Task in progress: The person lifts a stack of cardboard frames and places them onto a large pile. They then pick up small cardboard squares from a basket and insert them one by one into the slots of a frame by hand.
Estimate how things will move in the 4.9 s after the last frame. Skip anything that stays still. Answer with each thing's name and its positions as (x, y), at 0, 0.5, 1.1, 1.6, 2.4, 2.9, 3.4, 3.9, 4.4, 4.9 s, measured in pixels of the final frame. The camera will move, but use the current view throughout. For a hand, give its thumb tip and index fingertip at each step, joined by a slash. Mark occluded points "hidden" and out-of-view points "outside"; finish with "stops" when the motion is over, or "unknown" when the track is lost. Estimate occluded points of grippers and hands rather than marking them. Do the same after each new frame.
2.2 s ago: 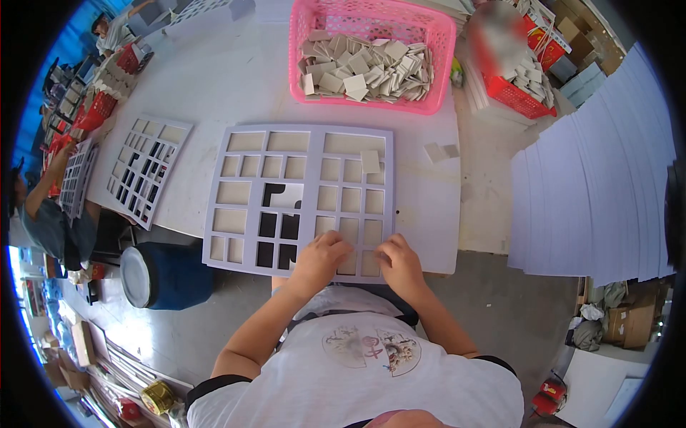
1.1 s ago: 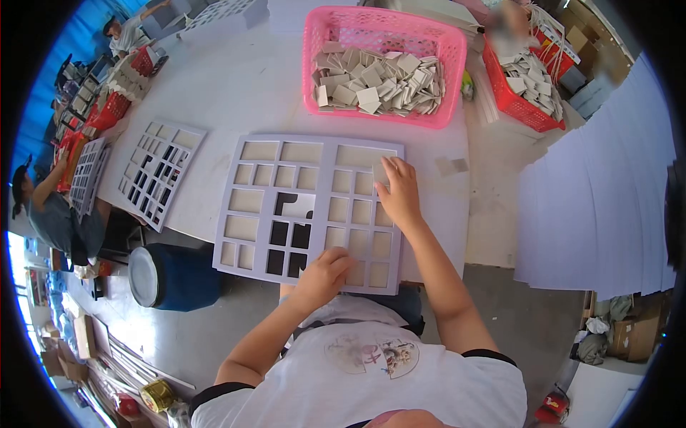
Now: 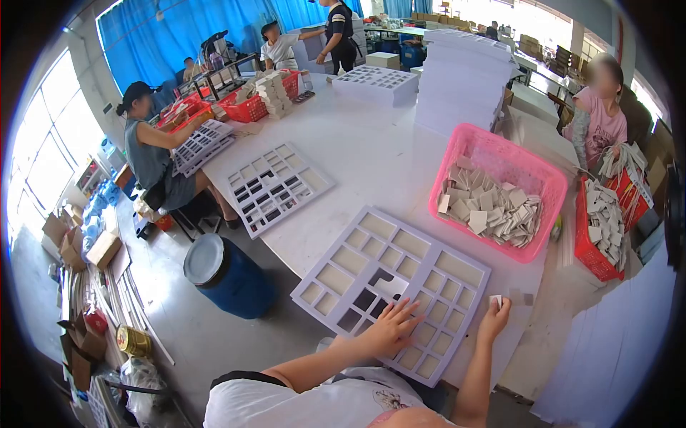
lavender slotted cardboard frame: (274, 186) (274, 186) (274, 186) (274, 186) (274, 186) (274, 186) (275, 185) (295, 201) (366, 279) (400, 293)
small cardboard square: (495, 302) (496, 301) (495, 301) (495, 301) (495, 301) (495, 301) (501, 321) (488, 316) (427, 318) (463, 342)
right hand: (496, 299)/(501, 298) (495, 299)/(500, 299) (494, 300)/(498, 299) (494, 300)/(497, 301) (493, 300)/(497, 300) (492, 300)/(496, 299) (508, 318)/(505, 320) (497, 316)/(496, 307) (433, 314)/(429, 312) (469, 342)/(472, 329)

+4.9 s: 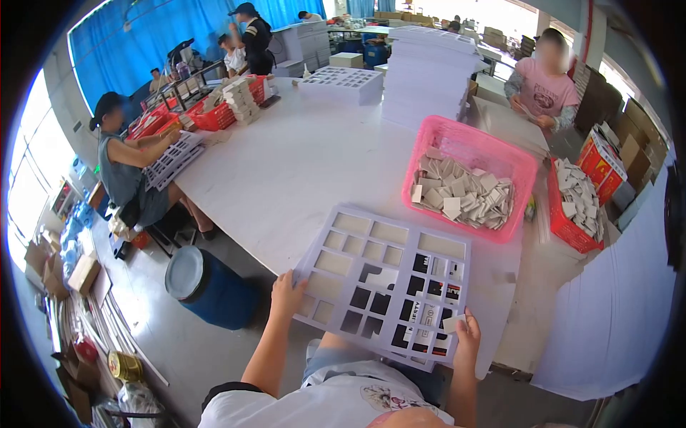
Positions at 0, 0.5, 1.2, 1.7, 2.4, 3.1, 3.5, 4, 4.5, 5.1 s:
small cardboard square: (453, 323) (444, 328) (428, 339) (423, 350) stops
small cardboard square: (498, 276) (498, 276) (498, 276) (498, 276) (499, 277) (409, 306) (413, 318) stops
small cardboard square: hidden hidden hidden hidden (509, 287) (433, 323) stops
small cardboard square: (510, 277) (510, 277) (510, 277) (510, 277) (510, 277) (510, 277) (510, 277) (510, 276) (409, 336) (403, 342)
left hand: (305, 282)/(290, 270) (309, 276)/(302, 260) (401, 333)/(413, 319) (410, 362)/(423, 358) (495, 273)/(495, 265) (408, 298)/(408, 294) (414, 309)/(415, 306) (410, 312)/(416, 297) (399, 296)/(402, 285) (399, 285)/(402, 276)
right hand: (459, 322)/(460, 310) (454, 325)/(454, 319) (435, 339)/(437, 329) (515, 313)/(522, 306) (517, 288)/(518, 284) (442, 317)/(443, 313) (459, 307)/(465, 300) (506, 277)/(513, 275) (418, 327)/(416, 323) (410, 336)/(416, 333)

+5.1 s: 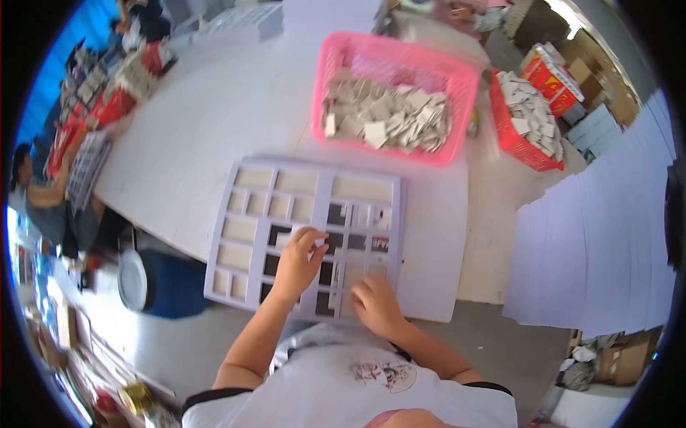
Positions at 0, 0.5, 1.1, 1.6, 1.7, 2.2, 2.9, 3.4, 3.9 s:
handful of cardboard squares: hidden hidden (379, 134) (364, 199) (364, 199) (362, 204) (370, 201) stops
left hand: (323, 245)/(324, 234) (375, 154)/(376, 123) (363, 133)/(365, 124) (341, 201)/(339, 182) (342, 208)/(342, 186) (338, 206)/(339, 193) (330, 230)/(334, 225) (332, 233)/(334, 231) (346, 206)/(344, 199)
right hand: (354, 299)/(358, 295) (403, 146)/(405, 131) (397, 132)/(393, 123) (384, 201)/(389, 185) (386, 202)/(394, 185) (387, 211)/(388, 203) (362, 237)/(359, 233) (381, 220)/(383, 216) (378, 209)/(387, 200)

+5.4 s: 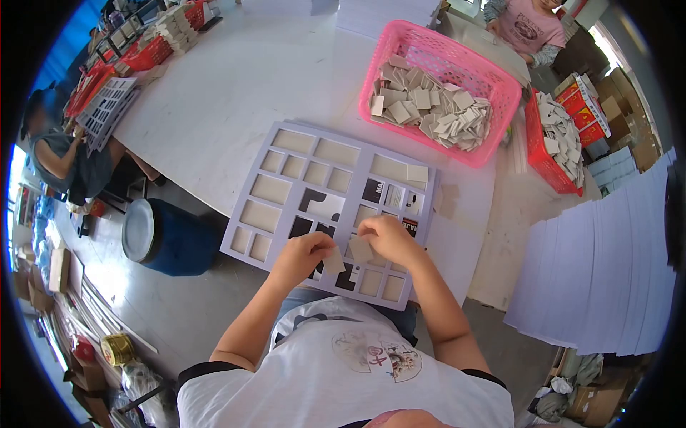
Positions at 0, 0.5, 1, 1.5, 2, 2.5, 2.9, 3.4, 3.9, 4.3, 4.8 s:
small cardboard square: (333, 260) (346, 271) (349, 278) stops
small cardboard square: (361, 248) (369, 227) (406, 223) (409, 230) stops
small cardboard square: (417, 173) (417, 173) (417, 173) (417, 173) (421, 175) (399, 160) (374, 186) (373, 190) (374, 191) (374, 191) hidden
small cardboard square: hidden hidden hidden hidden (459, 188) (452, 190) (414, 191) (395, 197) stops
left hand: (329, 253)/(330, 246) (344, 263)/(346, 257) (350, 273)/(354, 263) (359, 257)/(365, 244) (420, 174)/(426, 156) (399, 163)/(403, 151) (370, 182)/(378, 173) (369, 189)/(376, 176) (371, 189)/(375, 176) (372, 189)/(375, 176) (385, 209)/(387, 183)
right hand: (367, 237)/(364, 233) (381, 219)/(381, 217) (419, 219)/(418, 216) (420, 223)/(420, 220) (421, 231)/(418, 227) (455, 190)/(460, 185) (424, 183)/(421, 179) (400, 189)/(398, 185) (450, 204)/(452, 195) (449, 212)/(451, 206) (458, 200)/(461, 198)

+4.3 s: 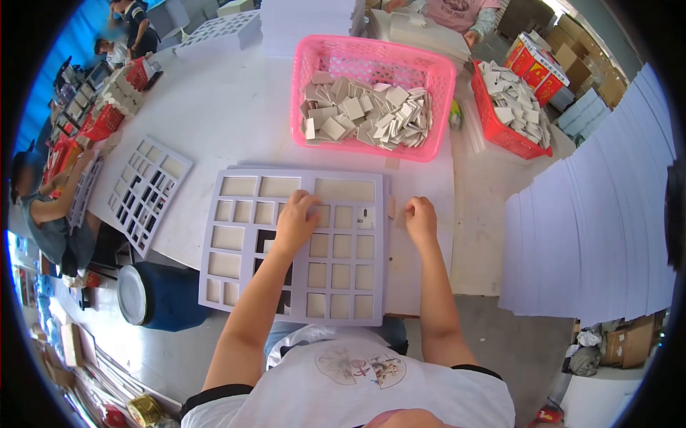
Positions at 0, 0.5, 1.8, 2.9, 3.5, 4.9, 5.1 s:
lavender slotted cardboard frame: (147, 193) (147, 193) (146, 192) (271, 244) (294, 238) stops
small cardboard square: (407, 211) (405, 203) (366, 218) hidden hidden hidden hidden
left hand: (318, 215)/(318, 202) (333, 233)/(327, 208) (146, 250)/(151, 252) (244, 297)/(257, 290) (204, 270)/(198, 261) (209, 222)/(204, 212) (221, 199)/(214, 188)
right hand: (408, 214)/(408, 208) (411, 202)/(413, 199) (366, 219)/(370, 208) (361, 245)/(368, 222) (377, 255)/(386, 237) (375, 207)/(374, 203) (379, 203)/(379, 197)

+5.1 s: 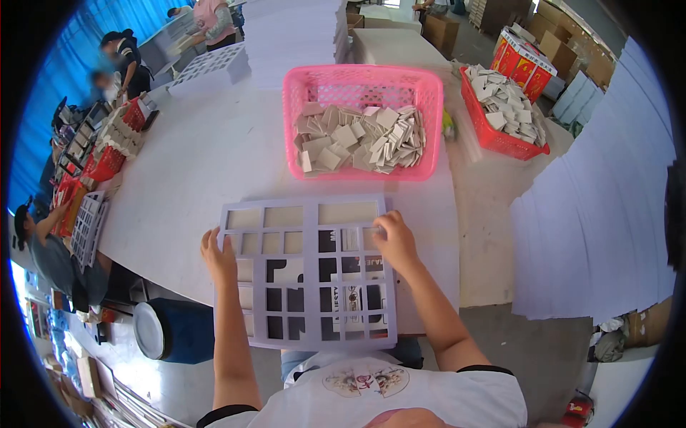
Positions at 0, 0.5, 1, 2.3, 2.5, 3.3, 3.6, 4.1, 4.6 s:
small cardboard square: hidden (307, 160) (308, 171) (326, 240) (325, 239) (325, 239) (325, 239) hidden hidden
handful of cardboard squares: hidden hidden hidden hidden hidden (325, 154) (321, 174) (337, 234) (337, 236)
left hand: (227, 239)/(219, 229) (312, 167)/(302, 153) (301, 175)/(301, 163) (319, 235)/(322, 224) (317, 204)/(316, 194) (305, 157)/(300, 141) (303, 185)/(298, 166) (309, 241)/(305, 224) (313, 253)/(314, 248)
right hand: (380, 229)/(380, 223) (397, 200)/(390, 185) (414, 203)/(414, 195) (352, 230)/(348, 227) (351, 227)/(348, 222) (334, 162)/(336, 147) (338, 182)/(338, 166) (365, 237)/(364, 216) (367, 230)/(365, 221)

